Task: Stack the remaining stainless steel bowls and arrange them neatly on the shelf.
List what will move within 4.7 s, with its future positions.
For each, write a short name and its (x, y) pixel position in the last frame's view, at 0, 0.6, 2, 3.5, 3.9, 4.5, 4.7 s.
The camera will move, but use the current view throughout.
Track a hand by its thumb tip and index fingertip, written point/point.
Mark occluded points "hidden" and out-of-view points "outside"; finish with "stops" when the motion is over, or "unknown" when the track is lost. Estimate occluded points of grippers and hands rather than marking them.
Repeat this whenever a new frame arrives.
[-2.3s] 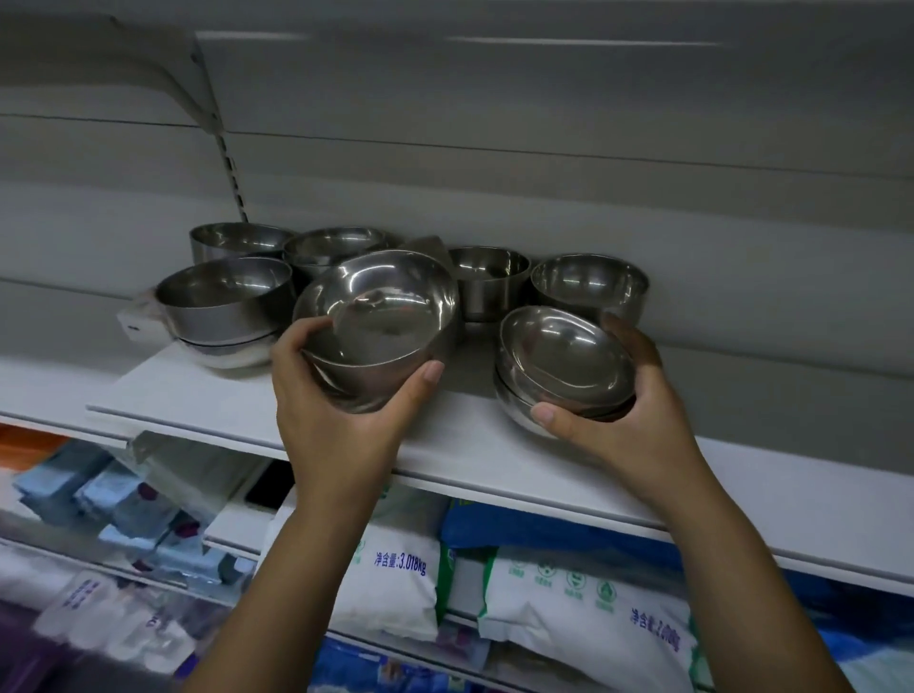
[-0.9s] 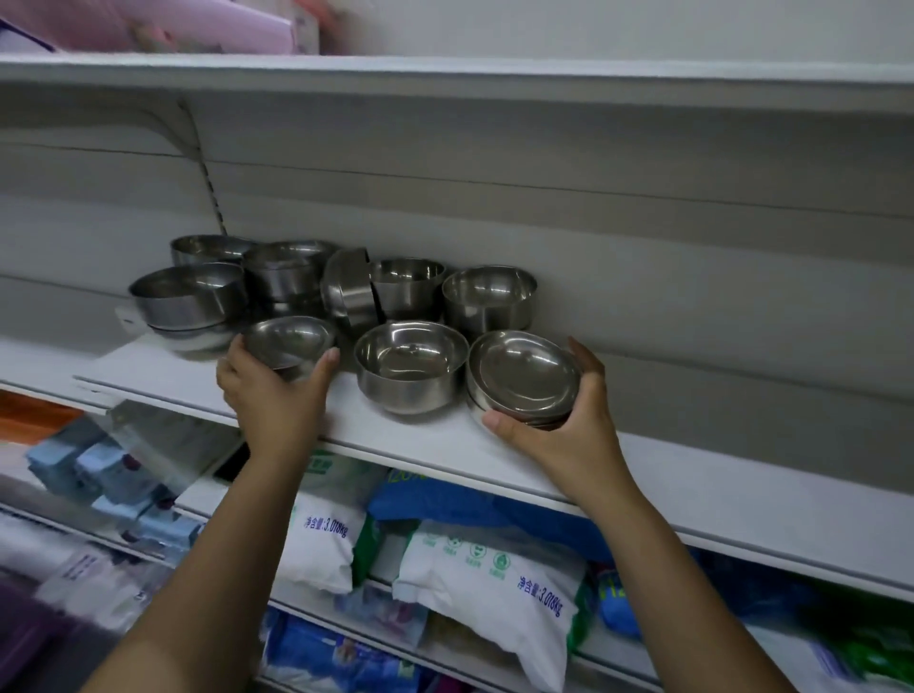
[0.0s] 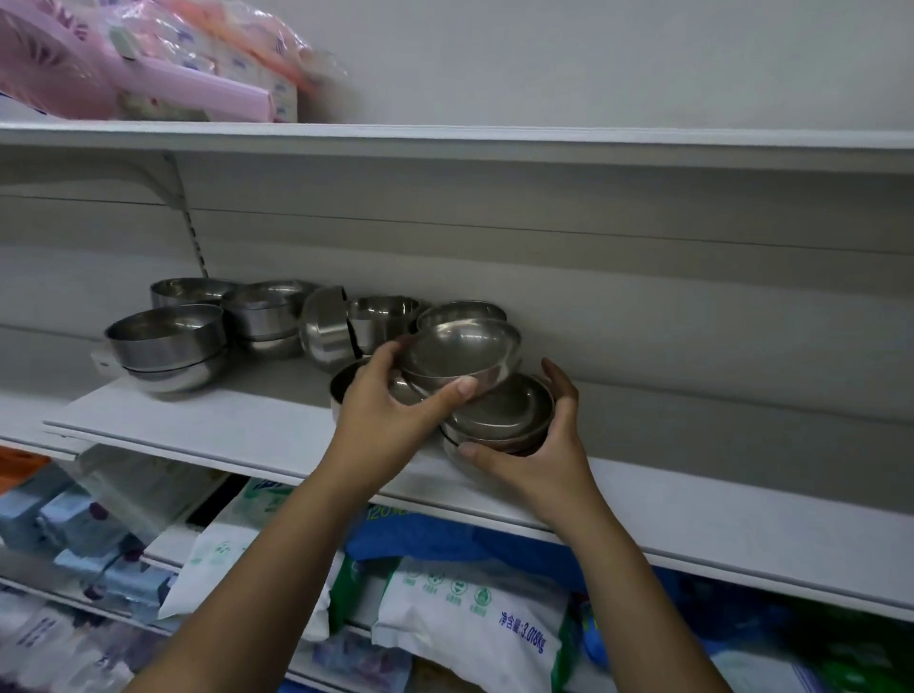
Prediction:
deep steel bowl: (350, 386) (383, 389) (271, 378) stops
pair of nested shallow steel bowls: (500, 419) (490, 441) (365, 415) (372, 415) (373, 415) stops
shallow steel bowl: (458, 356) (492, 398) (367, 372) (370, 372) (369, 372) (367, 387) (370, 398)
deep steel bowl: (461, 313) (461, 313) (459, 330) (551, 358) stops
shallow steel bowl: hidden hidden (451, 370) (454, 349) (457, 349) (373, 328) (365, 352)
left hand: (474, 386)/(430, 338) (409, 420)/(401, 416) (397, 398)/(324, 343) (399, 407)/(311, 353) (394, 406)/(314, 351) (381, 402)/(314, 352) (343, 385)/(307, 354)
right hand: (460, 455)/(539, 358) (460, 454)/(526, 366) (454, 353)/(485, 323) (465, 359)/(487, 343) (458, 366)/(467, 369) (401, 358)/(414, 359) (394, 380)/(402, 372)

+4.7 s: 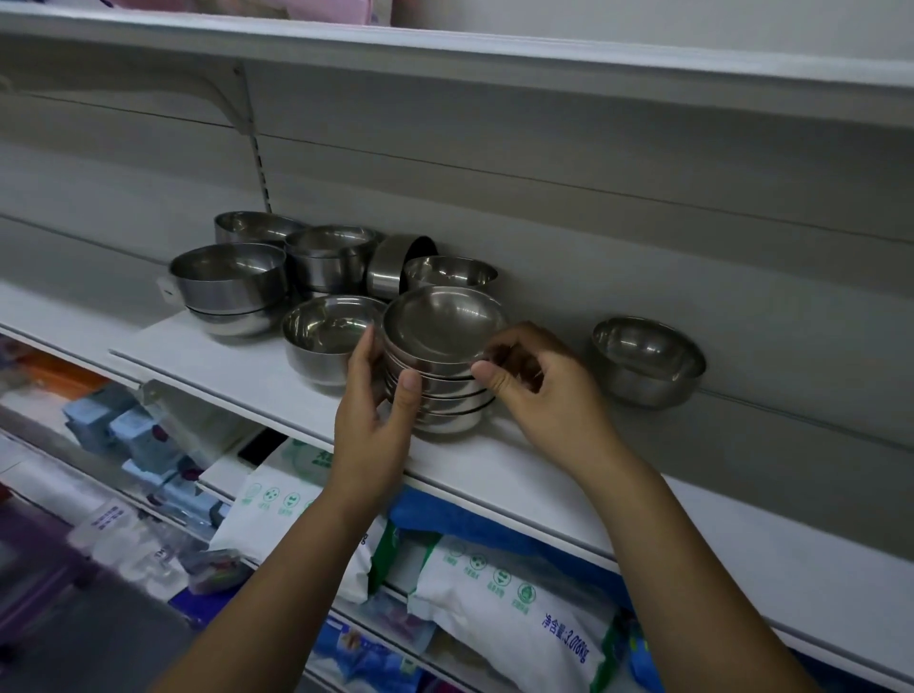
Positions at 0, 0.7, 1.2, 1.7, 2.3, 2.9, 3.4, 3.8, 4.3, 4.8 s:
pair of nested shallow steel bowls: (443, 412) (473, 421) outside outside hidden hidden hidden hidden hidden outside
shallow steel bowl: (443, 383) (473, 394) (913, 547) outside hidden hidden hidden hidden hidden outside
shallow steel bowl: (444, 332) (472, 339) outside outside hidden hidden hidden hidden hidden hidden
left hand: (418, 368)/(376, 322) (458, 374)/(415, 327) outside/(811, 456) outside unknown
right hand: (473, 367)/(482, 359) (515, 360)/(497, 352) outside/(913, 444) outside unknown

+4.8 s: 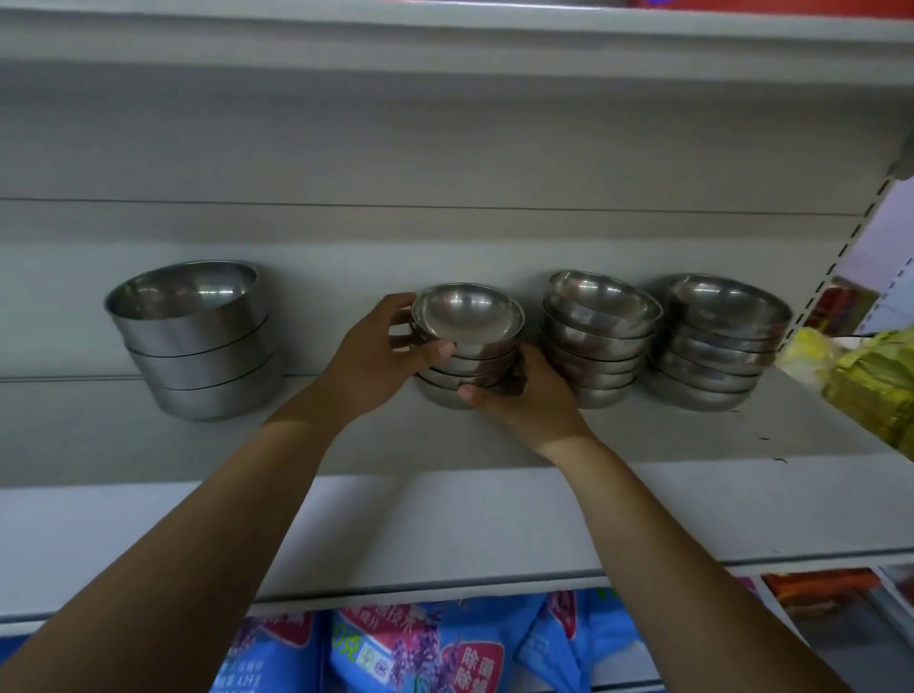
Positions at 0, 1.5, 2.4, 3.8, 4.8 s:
left hand: (449, 345)/(428, 298) outside outside outside outside
right hand: (456, 391)/(490, 351) outside outside outside outside

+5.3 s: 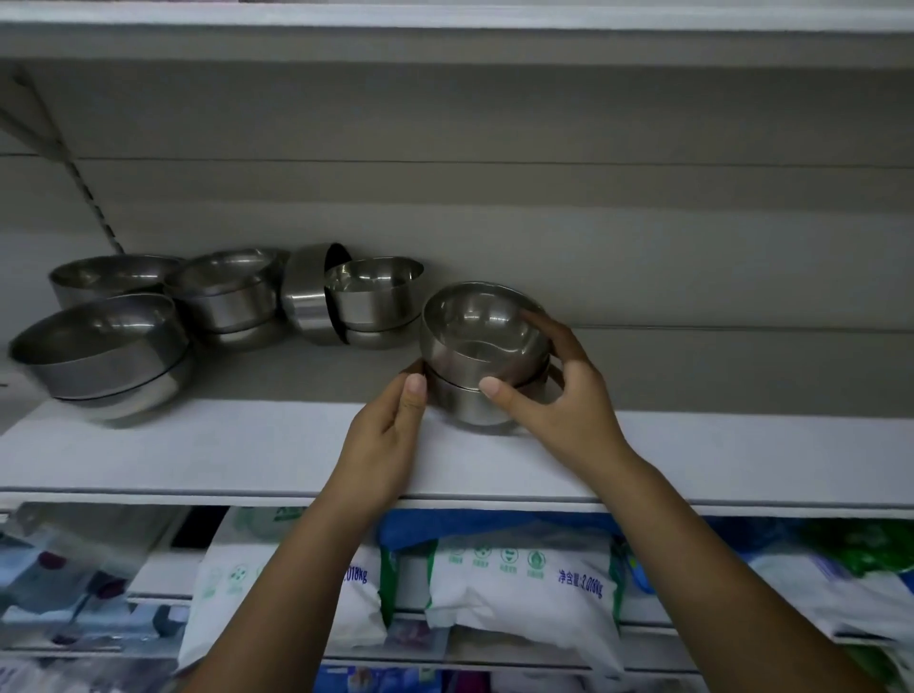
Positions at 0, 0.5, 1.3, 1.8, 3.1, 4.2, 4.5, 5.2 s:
deep steel bowl: (483, 399) (506, 384) (515, 379) (526, 386) (534, 389) outside outside outside
deep steel bowl: (484, 336) (507, 329) (514, 332) (525, 359) (535, 358) outside outside outside
deep steel bowl: (376, 291) (380, 288) (467, 254) (507, 296) (510, 295) outside outside outside
left hand: (418, 377)/(442, 361) (372, 316)/(359, 287) (454, 289)/(461, 279) (488, 322)/(500, 300) (483, 314)/(449, 267) outside/(878, 293) outside outside
right hand: (483, 385)/(519, 311) (484, 397)/(540, 302) (485, 393)/(562, 291) (487, 394)/(565, 291) (495, 412)/(561, 296) (883, 481)/outside outside outside

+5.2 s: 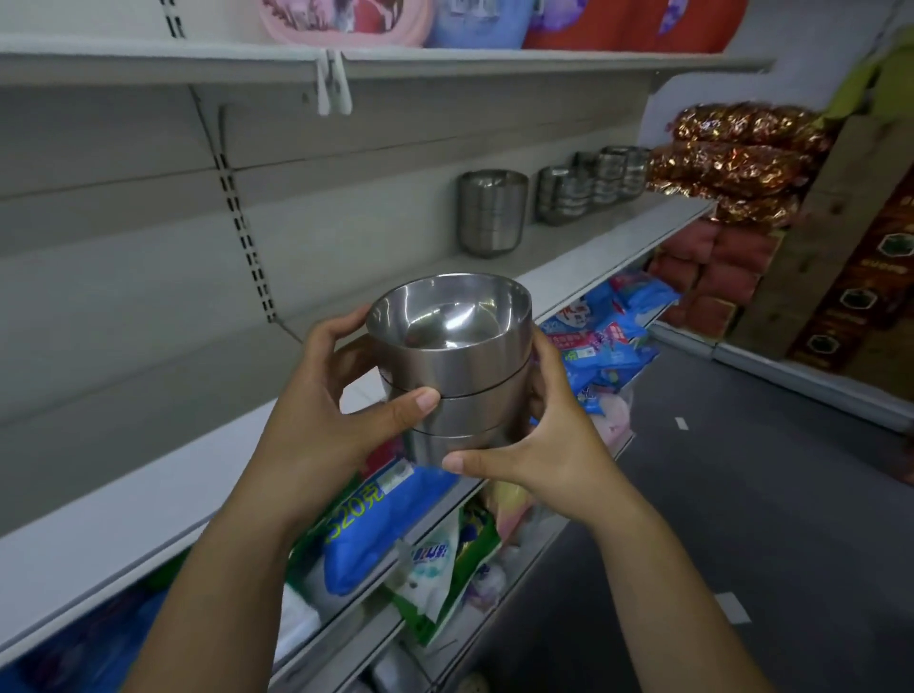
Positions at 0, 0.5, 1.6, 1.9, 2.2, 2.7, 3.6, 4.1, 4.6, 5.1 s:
deep steel bowl: (460, 446) (475, 285) (475, 242) (482, 241) (474, 247) (485, 239) hidden hidden hidden hidden
deep steel bowl: (457, 410) (473, 263) (468, 227) (475, 227) (468, 230) (480, 220) hidden hidden hidden hidden
deep steel bowl: (451, 333) (466, 217) (457, 196) (462, 195) (458, 198) (474, 192) hidden hidden hidden hidden
left hand: (442, 400)/(385, 314) (458, 260)/(420, 204) (447, 233)/(406, 194) (452, 229)/(413, 198) (451, 233)/(419, 211) (363, 343)/(308, 315) unknown
right hand: (452, 470)/(510, 319) (470, 313)/(498, 221) (457, 267)/(462, 208) (459, 264)/(466, 210) (460, 269)/(467, 220) (414, 315)/(406, 272) outside unknown

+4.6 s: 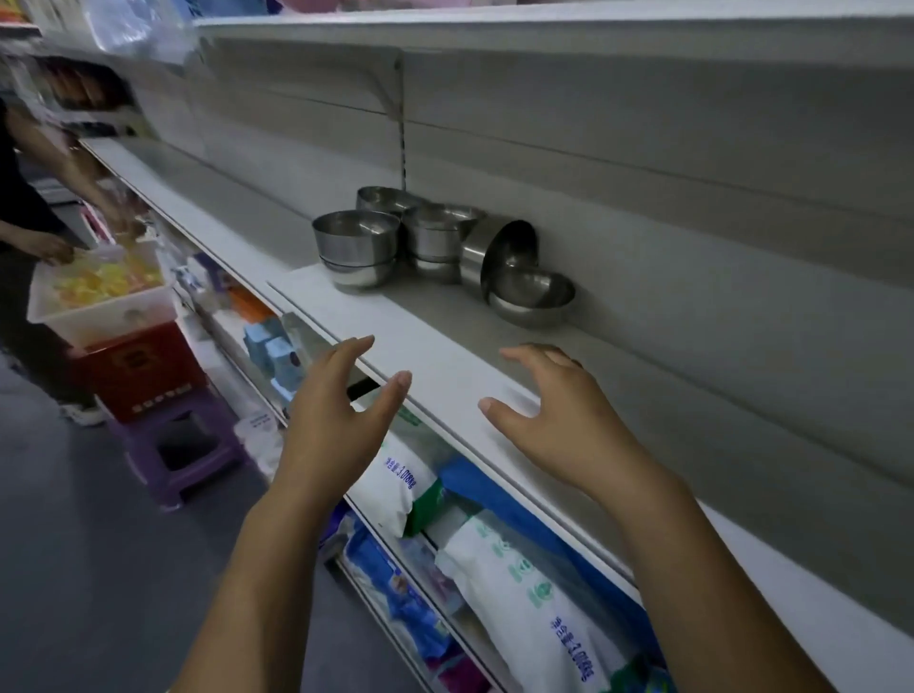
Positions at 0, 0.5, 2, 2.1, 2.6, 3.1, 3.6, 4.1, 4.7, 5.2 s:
deep steel bowl: (356, 237) (348, 230) (395, 287) (397, 285) (393, 301) (393, 308) (409, 312) (416, 311) (406, 297) (408, 299)
deep steel bowl: (497, 257) (497, 257) (470, 229) (461, 234) (423, 260) (415, 267) (440, 273) (450, 277) (441, 267) (443, 269)
deep steel bowl: (388, 201) (388, 201) (388, 201) (388, 201) (388, 201) (388, 201) (388, 201) (388, 201) (388, 209) (382, 171)
left hand: (407, 371)/(374, 330) (366, 252)/(310, 223) (382, 319)/(367, 240) (383, 320)/(362, 238) (384, 316)/(382, 251) (376, 288)/(382, 264) (363, 267)/(390, 267) (409, 211)/(414, 211) (389, 210)/(394, 207) (374, 193)/(379, 193)
right hand: (487, 395)/(501, 343) (451, 278)/(486, 247) (474, 263)/(463, 249) (469, 270)/(463, 252) (449, 287)/(422, 265) (398, 269)/(436, 225) (393, 298)/(473, 224) (398, 298)/(464, 258) (385, 277)/(478, 246) (388, 285)/(470, 253)

